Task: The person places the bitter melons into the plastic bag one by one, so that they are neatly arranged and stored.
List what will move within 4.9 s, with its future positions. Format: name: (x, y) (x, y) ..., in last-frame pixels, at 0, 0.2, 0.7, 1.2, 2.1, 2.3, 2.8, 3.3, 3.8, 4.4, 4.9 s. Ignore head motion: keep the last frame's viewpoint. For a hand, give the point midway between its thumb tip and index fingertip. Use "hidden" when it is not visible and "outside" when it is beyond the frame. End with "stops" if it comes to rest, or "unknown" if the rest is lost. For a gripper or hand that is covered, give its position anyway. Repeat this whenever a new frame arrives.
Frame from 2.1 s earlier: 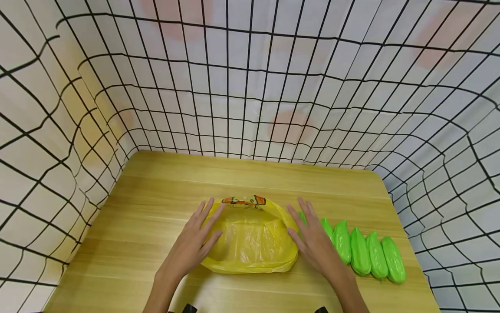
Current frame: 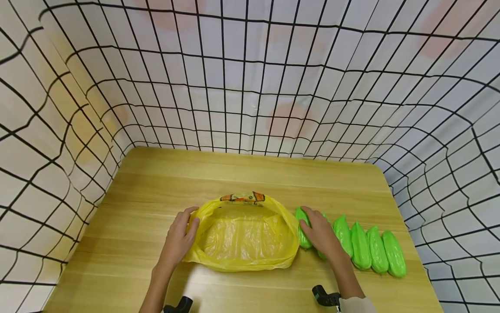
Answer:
green bitter melon: (304, 229) (302, 229) (305, 227) (308, 214) (279, 209) (271, 211) (250, 224) (236, 232) (228, 232) (216, 235) (213, 236)
right hand: (303, 212) (301, 213) (305, 211) (311, 198) (283, 193) (274, 196) (252, 207) (236, 215) (230, 216) (221, 218) (217, 219)

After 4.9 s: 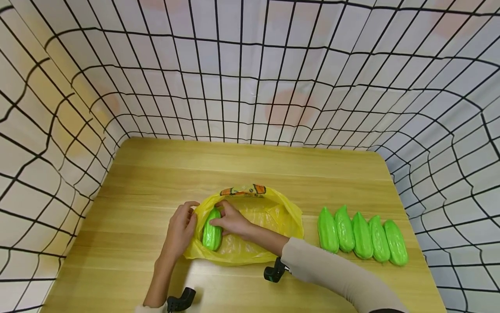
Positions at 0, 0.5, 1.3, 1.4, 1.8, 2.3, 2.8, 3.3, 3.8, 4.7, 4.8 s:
green bitter melon: (328, 230) (328, 230) (328, 230) (328, 230) (328, 230) (328, 230) (326, 232) (324, 234) (322, 231) (315, 212) (313, 211)
right hand: (216, 212) (219, 211) (248, 205) (258, 202) (310, 195) (332, 208) (325, 212) (321, 215) (323, 212) (320, 193) (316, 192)

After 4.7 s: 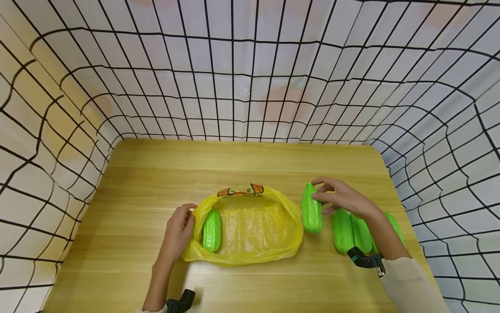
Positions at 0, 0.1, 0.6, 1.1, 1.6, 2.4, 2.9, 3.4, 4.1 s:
green bitter melon: (312, 209) (309, 208) (286, 204) (266, 206) (252, 217) (239, 227) (231, 231) stops
right hand: (316, 189) (312, 188) (290, 184) (268, 186) (250, 198) (236, 209) (230, 213) stops

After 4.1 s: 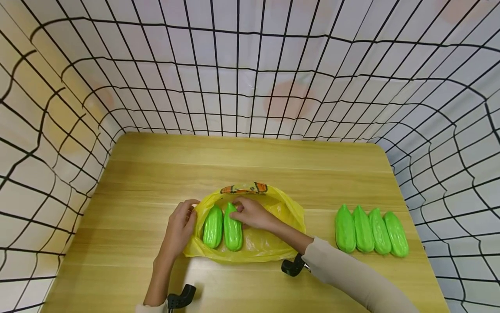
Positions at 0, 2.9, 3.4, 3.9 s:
right hand: (234, 208) (344, 205) (340, 205) (336, 209)

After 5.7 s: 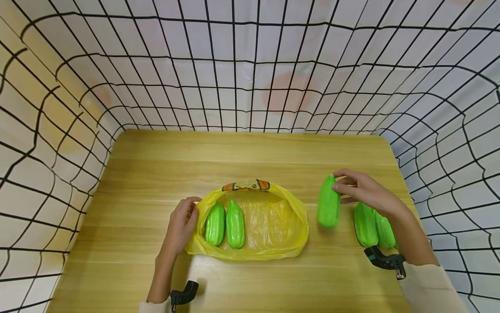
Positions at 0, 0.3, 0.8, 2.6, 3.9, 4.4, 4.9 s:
green bitter melon: (328, 203) (317, 202) (287, 207) (253, 226) stops
right hand: (335, 181) (323, 180) (290, 185) (254, 207) (324, 180) (365, 194) (362, 200)

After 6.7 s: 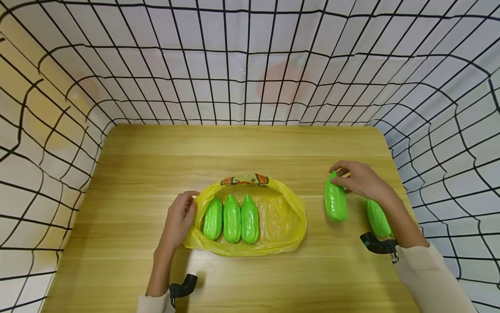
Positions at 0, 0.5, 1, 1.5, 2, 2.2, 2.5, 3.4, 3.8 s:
green bitter melon: (336, 198) (304, 194) (275, 202) (265, 213) (267, 217) (268, 217) (270, 217) stops
right hand: (332, 177) (301, 172) (269, 182) (259, 195) (264, 199) (266, 199) (265, 198) (272, 188) (318, 171)

